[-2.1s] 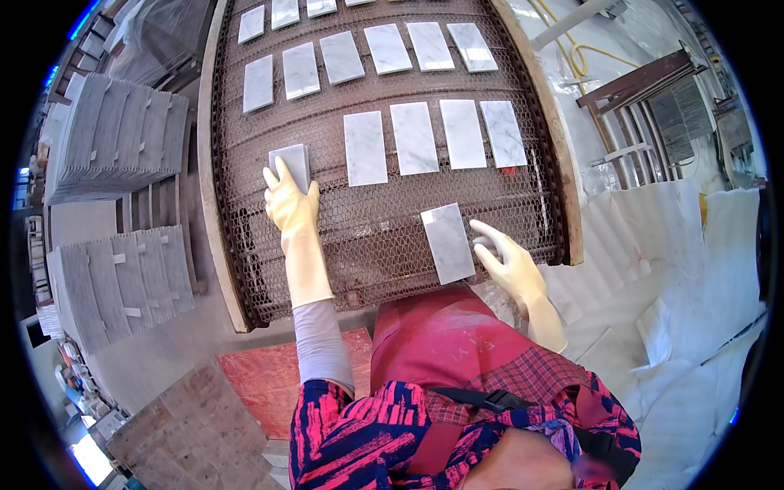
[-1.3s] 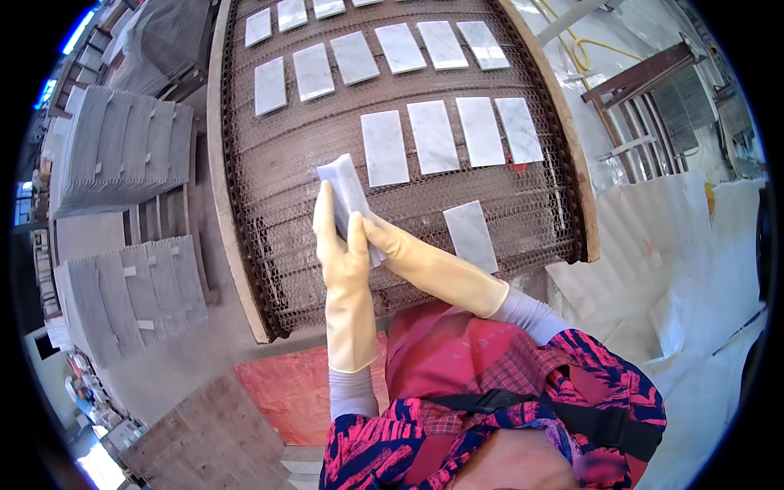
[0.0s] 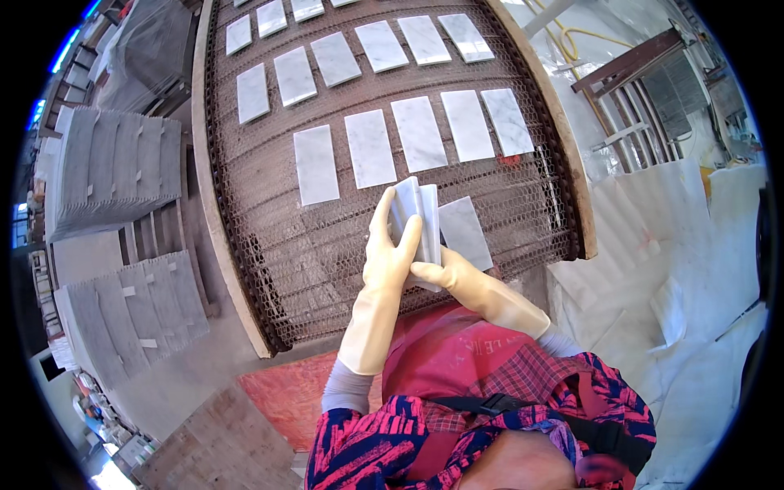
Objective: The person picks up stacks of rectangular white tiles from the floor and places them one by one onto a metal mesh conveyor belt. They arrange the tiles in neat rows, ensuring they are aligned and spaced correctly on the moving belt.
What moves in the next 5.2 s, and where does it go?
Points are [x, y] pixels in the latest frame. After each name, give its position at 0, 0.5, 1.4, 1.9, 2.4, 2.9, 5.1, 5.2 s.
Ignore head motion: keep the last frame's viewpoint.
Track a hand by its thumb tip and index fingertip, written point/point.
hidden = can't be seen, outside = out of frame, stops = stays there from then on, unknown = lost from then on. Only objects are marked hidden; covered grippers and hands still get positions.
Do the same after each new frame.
small stack of white tiles: [416, 230] [405, 264] [414, 270] [423, 272] [414, 275] [328, 290] [301, 285] [302, 284]
white marble tile: [466, 235] [466, 235] [466, 235] [466, 235] [466, 235] [466, 235] [344, 279] [347, 278]
left hand: [419, 222]/[389, 193] [303, 175]/[267, 164] [344, 178]/[314, 163] [287, 191]/[262, 184] [322, 216]/[292, 198] [348, 287]/[306, 264] [323, 298]/[297, 285] [324, 295]/[298, 283]
right hand: [413, 262]/[396, 248] [403, 292]/[394, 275] [422, 284]/[421, 277] [430, 285]/[428, 279] [420, 287]/[421, 280] [395, 305]/[389, 262] [353, 277]/[354, 268] [354, 276]/[356, 267]

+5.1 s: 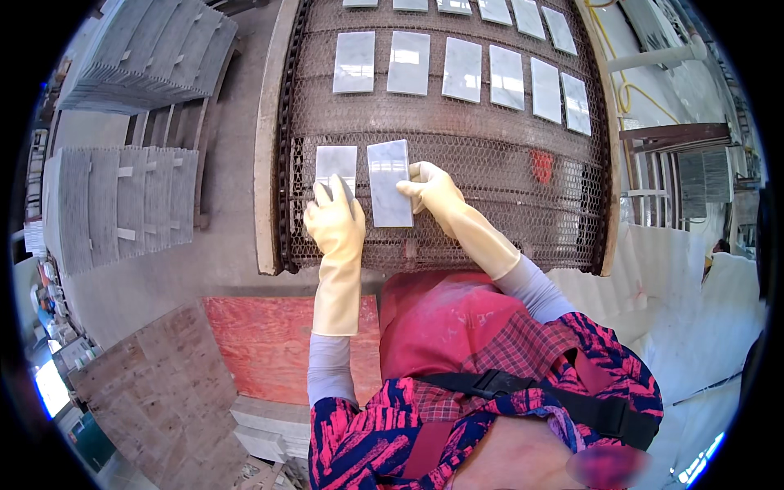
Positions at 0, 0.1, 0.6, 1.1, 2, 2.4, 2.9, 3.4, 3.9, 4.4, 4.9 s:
left hand: [352, 203]/[331, 178] [355, 200]/[334, 175] [334, 243]/[309, 225] [414, 347]/[393, 339] [438, 463]/[424, 464] [469, 481]/[462, 484] outside outside outside outside outside
right hand: [400, 184]/[401, 178] [402, 184]/[404, 178] [436, 191]/[427, 177] [435, 301]/[419, 290] [425, 451]/[413, 445] outside/[433, 488] outside outside [411, 486]/[408, 479] [394, 482]/[393, 475] [376, 484]/[377, 477]

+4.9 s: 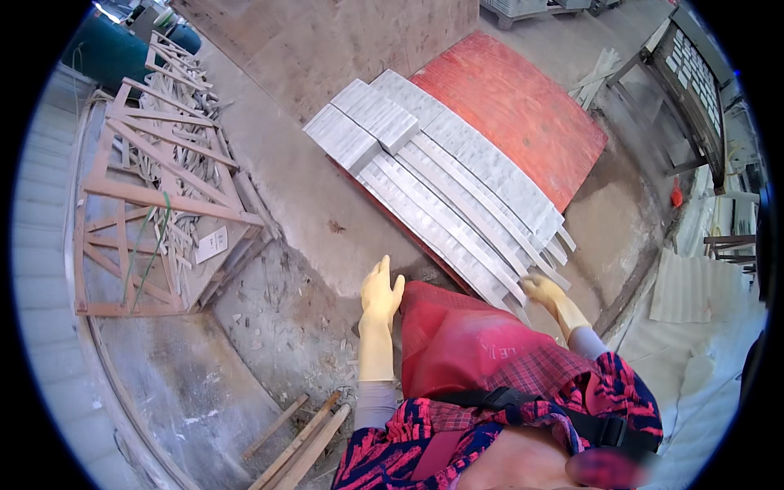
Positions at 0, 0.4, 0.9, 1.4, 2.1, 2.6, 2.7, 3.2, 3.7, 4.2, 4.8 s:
stack of white tiles: hidden [361, 152] [355, 145] [361, 152] [366, 152] [386, 183] [397, 183] [420, 169] [414, 167] [413, 166] [435, 184]
stack of white tiles: hidden hidden [336, 119] [336, 119] [336, 119] [336, 119] [336, 119] [336, 119] [346, 130] [351, 135] [355, 171]
left hand: [397, 277]/[382, 257] [371, 192]/[355, 178] [359, 167]/[350, 150] [367, 177]/[357, 158] [367, 174]/[359, 150] [389, 198]/[389, 197] [401, 201]/[406, 201] [407, 175]/[421, 182] [356, 157]/[343, 141] [358, 162]/[346, 144] [359, 193]/[342, 180]
right hand: [524, 284]/[522, 280] [538, 335]/[537, 337] [509, 306]/[512, 314] [483, 263]/[488, 271] [466, 256]/[469, 264] [417, 192]/[423, 204] [417, 183]/[421, 197] [434, 168]/[441, 182] [430, 166]/[432, 184] [429, 165]/[435, 183] [452, 189]/[455, 200]

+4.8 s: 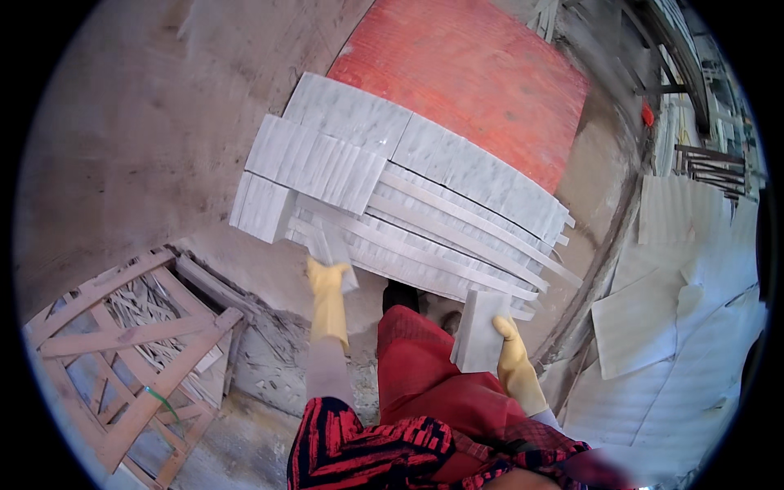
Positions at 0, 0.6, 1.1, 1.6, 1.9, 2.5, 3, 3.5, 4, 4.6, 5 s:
stack of white tiles: [481, 332] [556, 421] [590, 439] [650, 396] [684, 357] [730, 267] [731, 194] [734, 143] [730, 116] [723, 90] [717, 70]
stack of white tiles: [331, 255] [545, 389] [619, 427] [679, 366] [700, 330] [732, 231] [729, 141] [704, 60] [696, 50] [695, 49] [703, 50]
left hand: [342, 266]/[311, 252] [528, 392]/[533, 359] [611, 430]/[609, 409] [675, 368]/[670, 354] [698, 332]/[694, 319] [734, 238]/[724, 226] [732, 146]/[722, 133] [708, 64]/[700, 53] [702, 55]/[692, 44] [699, 47]/[692, 35] [716, 63]/[707, 61]
right hand: [496, 318]/[488, 299] [574, 426]/[571, 398] [600, 446]/[592, 429] [659, 401]/[651, 388] [691, 363]/[683, 350] [736, 270]/[729, 260] [739, 196]/[728, 190] [741, 145]/[730, 140] [735, 116]/[725, 114] [726, 89]/[718, 86] unknown

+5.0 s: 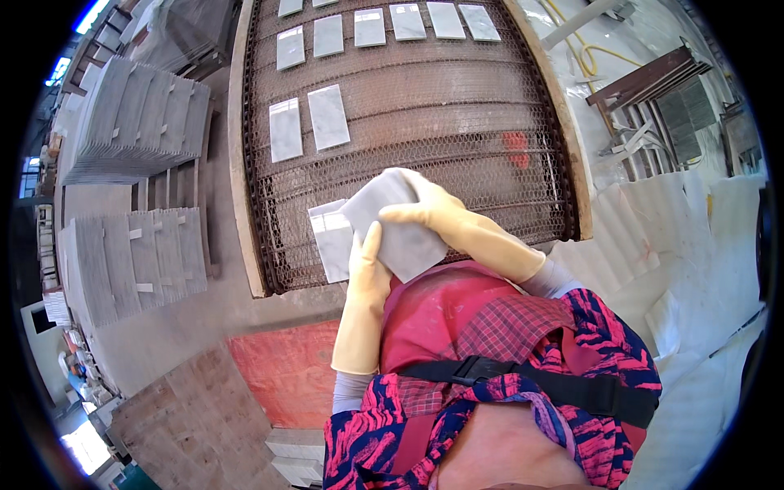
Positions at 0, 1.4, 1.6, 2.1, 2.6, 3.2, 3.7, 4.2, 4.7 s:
stack of white tiles: [394, 225] [338, 281] [344, 285] [352, 290] [358, 292] [386, 257] [409, 243] [400, 272] [403, 272]
white marble tile: hidden hidden hidden hidden hidden hidden [465, 158] [494, 88] [499, 90]
left hand: [373, 223]/[377, 209] [308, 291]/[325, 263] [317, 292]/[332, 269] [323, 299]/[342, 271] [328, 304]/[350, 268] [365, 269]/[382, 223] [390, 245]/[405, 228] [402, 279]/[397, 264] [405, 277]/[399, 262]
right hand: [383, 215]/[392, 174] [373, 84]/[386, 88] [379, 84]/[396, 85] [419, 73]/[431, 77] [455, 63]/[465, 66] [424, 223]/[416, 228] [473, 150]/[471, 148] [497, 76]/[503, 78] [441, 104]/[460, 80]

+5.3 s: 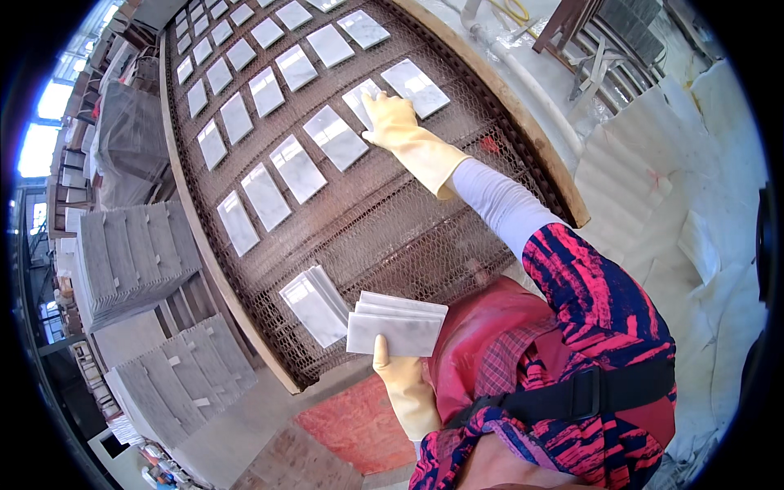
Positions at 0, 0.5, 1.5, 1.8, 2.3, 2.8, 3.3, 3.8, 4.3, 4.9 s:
stack of white tiles: [396, 325] [398, 324] [373, 246] [376, 243] [376, 243] [376, 243] [376, 243] [375, 237] [384, 231] [387, 239]
stack of white tiles: [316, 305] [316, 305] [316, 305] [316, 305] [316, 305] [316, 305] [316, 305] [316, 305] [316, 305] [308, 290]
white marble tile: hidden hidden [412, 221] [417, 219] [411, 211] [420, 206] [428, 203] stops
white marble tile: hidden hidden [436, 209] [473, 191] [471, 182] [467, 179] [468, 179] [471, 185] stops
left hand: [395, 336]/[388, 320] [377, 342]/[381, 296] [359, 236]/[359, 227] [361, 234]/[347, 225] [446, 220]/[416, 200] [448, 208]/[417, 190] [456, 210]/[431, 193] [394, 239]/[360, 226] [407, 228]/[375, 219] [330, 288]/[283, 286]
right hand: [366, 135]/[369, 95] [423, 325]/[410, 319] [426, 212]/[431, 213] [469, 187]/[474, 185] [458, 206]/[473, 163] [457, 200]/[466, 153] [458, 198]/[468, 154] [464, 189]/[472, 150] [502, 201]/[504, 171] [462, 244]/[455, 213]

